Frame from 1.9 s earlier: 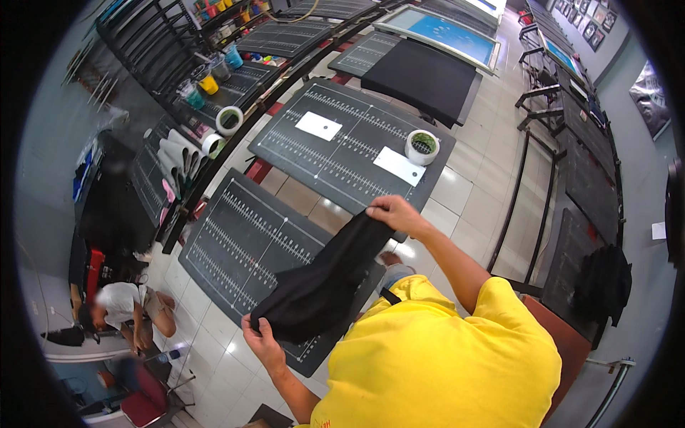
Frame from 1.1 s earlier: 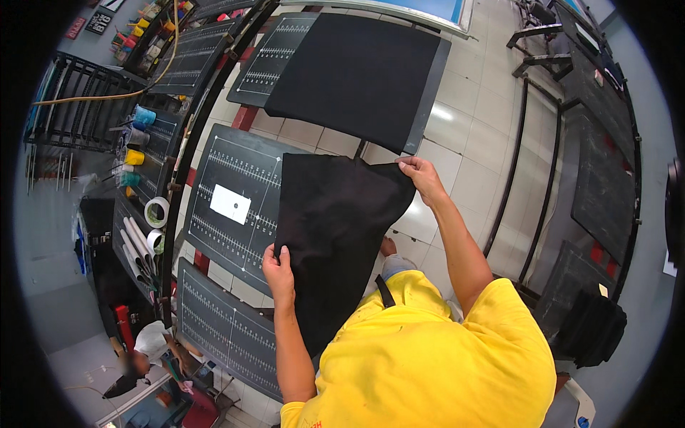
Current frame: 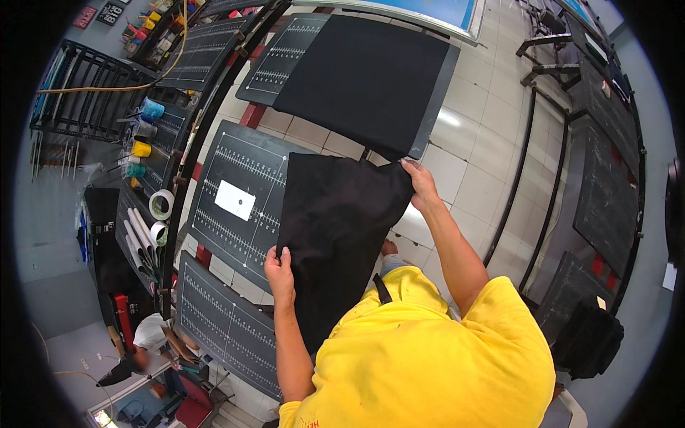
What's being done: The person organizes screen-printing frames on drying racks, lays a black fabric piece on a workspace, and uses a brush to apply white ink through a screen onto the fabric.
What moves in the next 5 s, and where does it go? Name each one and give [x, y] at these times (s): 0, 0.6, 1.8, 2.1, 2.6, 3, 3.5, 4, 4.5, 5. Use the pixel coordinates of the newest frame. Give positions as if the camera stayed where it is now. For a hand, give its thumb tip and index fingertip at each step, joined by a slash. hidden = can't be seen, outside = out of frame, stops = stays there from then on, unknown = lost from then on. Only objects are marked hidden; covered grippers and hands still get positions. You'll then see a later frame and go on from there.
black fabric piece: [335, 225] [337, 224] [227, 423] [236, 417] [228, 419] [227, 409] [225, 411] [220, 417] stops
left hand: [285, 247]/[288, 245] [285, 247]/[289, 245] [226, 421]/[225, 416] [259, 396]/[247, 391] [271, 399]/[268, 398] [263, 388]/[264, 388] [261, 389]/[263, 388] [249, 401]/[251, 400] [236, 417]/[241, 417] [233, 414]/[235, 413]
right hand: [403, 162]/[397, 161] [403, 157]/[396, 160] [252, 364]/[257, 357] [269, 387]/[266, 381] [269, 401]/[268, 396] [264, 391]/[263, 387] [261, 386]/[261, 382] [250, 399]/[252, 395] [265, 400]/[254, 391] [237, 390]/[236, 389]

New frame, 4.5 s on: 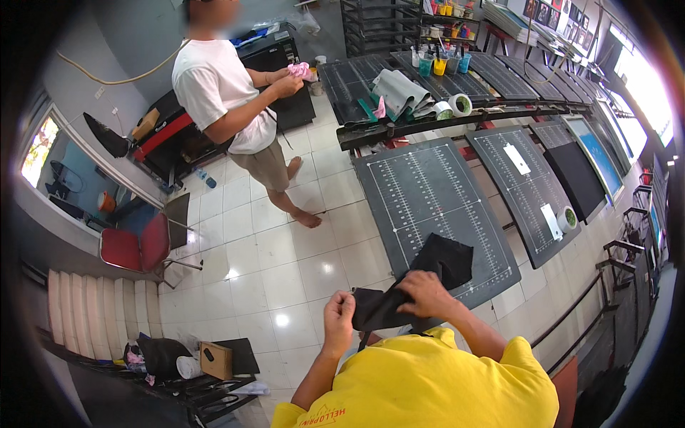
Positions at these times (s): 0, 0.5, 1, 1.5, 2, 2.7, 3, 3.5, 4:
black fabric piece: [417, 276] [361, 284] [328, 235] [354, 196] [386, 182] [388, 183] [397, 156] stops
pink rag: [380, 108] [380, 108] [380, 108] [380, 108] [380, 108] [377, 103] [362, 80] [365, 123] [367, 111]
left hand: [352, 296]/[354, 303] [321, 293]/[321, 295] [319, 232]/[323, 231] [329, 158]/[331, 162] [332, 116]/[333, 119] [379, 102]/[381, 103] [356, 83]/[360, 81] [351, 129]/[365, 116] [374, 120]/[383, 124]
right hand: [403, 306]/[402, 285] [379, 269]/[370, 269] [325, 239]/[325, 221] [379, 176]/[370, 177] [425, 181]/[417, 174] [409, 189]/[423, 196] [401, 163]/[412, 159] [366, 135]/[378, 134] [351, 141]/[366, 131]

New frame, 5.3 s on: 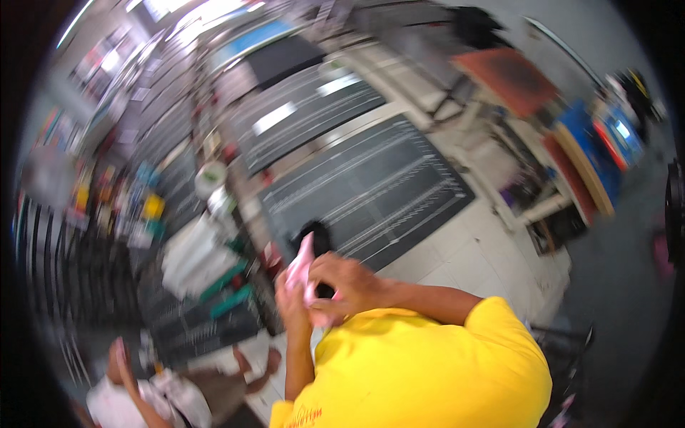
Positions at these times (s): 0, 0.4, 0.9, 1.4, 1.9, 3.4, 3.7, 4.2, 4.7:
black fabric piece: [315, 238] [315, 238] [315, 238] [315, 238] [315, 238] [315, 238] [315, 238] [324, 259] [305, 266]
pink rag: [303, 273] [323, 283] [331, 283] [346, 255] [352, 256] [301, 262] [282, 273] [273, 270] [273, 270]
silver squeegee with green blade: [203, 273] [203, 273] [203, 273] [203, 273] [215, 263] [229, 301] stops
left hand: [303, 281]/[299, 266] [307, 301]/[304, 278] [259, 331]/[268, 327] [235, 327]/[240, 327] [208, 267]/[195, 244] [241, 321]/[229, 309] [256, 311]/[243, 304] [331, 270]/[323, 253] [347, 255]/[329, 239]
right hand: [318, 307]/[310, 281] [320, 293]/[309, 272] [328, 270]/[316, 264] [343, 232]/[336, 232] [343, 246]/[344, 237] [291, 263]/[291, 244] [304, 271]/[296, 253] [410, 242]/[406, 238] [454, 266]/[451, 263]

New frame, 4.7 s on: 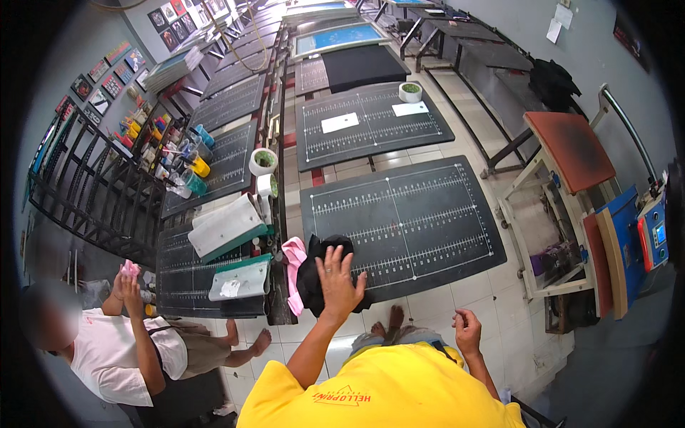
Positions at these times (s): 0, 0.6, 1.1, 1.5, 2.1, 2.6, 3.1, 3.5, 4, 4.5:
white tape roll: [410, 92] [410, 92] [410, 92] [410, 92] [410, 92] [407, 91] [407, 92] [407, 97] [427, 229] hidden
left hand: [363, 275]/[351, 256] [431, 258]/[419, 240] [430, 242]/[417, 227] [428, 247]/[416, 232] [409, 241]/[402, 235] [404, 243]/[396, 247] [411, 241]/[402, 247] [409, 188]/[401, 193] [413, 234]/[410, 242] [392, 219]/[390, 231]
right hand: [459, 316]/[457, 312] [500, 289]/[497, 285] [531, 223]/[528, 221] [508, 181]/[507, 180] [497, 198]/[501, 200] [424, 99]/[417, 90] [417, 103]/[417, 99] [419, 113]/[414, 110] [455, 159]/[444, 162] [424, 88]/[420, 90]

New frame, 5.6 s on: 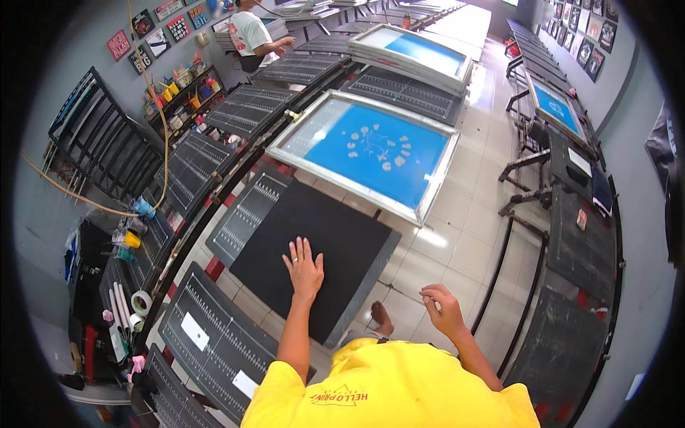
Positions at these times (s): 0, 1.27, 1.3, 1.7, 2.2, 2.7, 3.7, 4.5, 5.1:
blue printing screen with circular design: [369, 150] [365, 159] [365, 161] [367, 160] [364, 153] [345, 183] [303, 248] [304, 252] [305, 255]
left hand: [320, 255]/[304, 240] [336, 203]/[333, 207] [347, 208]/[342, 211] [376, 211]/[374, 217] [381, 210]/[377, 216] [353, 258]/[349, 259] [294, 336]/[294, 338] [293, 341]/[291, 338] [292, 342]/[290, 338]
right hand: [426, 299]/[423, 295] [426, 114]/[426, 115] [425, 116]/[424, 116] [422, 123]/[426, 128] [430, 121]/[437, 129] [423, 140]/[422, 145] [377, 199]/[384, 206] [377, 201]/[381, 206] [374, 202]/[377, 207]

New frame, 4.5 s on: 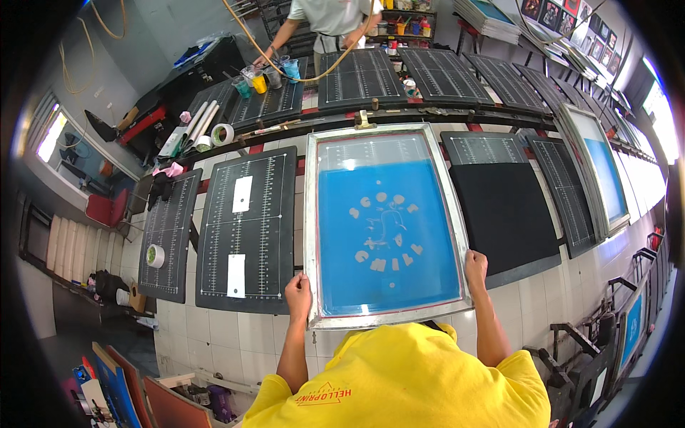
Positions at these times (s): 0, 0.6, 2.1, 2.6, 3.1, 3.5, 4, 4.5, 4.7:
clear cup of white ink: hidden hidden [346, 83] [336, 88] [327, 86] [360, 85] [358, 135] [390, 252] [403, 270]
left hand: [305, 276]/[305, 272] [303, 277]/[305, 272] [343, 128]/[336, 126] [339, 101]/[321, 99] [340, 94]/[328, 89] [363, 95]/[353, 88] [372, 150]/[363, 137] [395, 267]/[378, 242] [401, 281]/[387, 257]
right hand: [471, 251]/[469, 256] [469, 249]/[466, 254] [463, 245]/[464, 234] [463, 252]/[464, 241] [463, 253]/[465, 243] [462, 254]/[464, 243] [462, 250]/[463, 239] [437, 277]/[437, 253] [421, 296]/[422, 276]

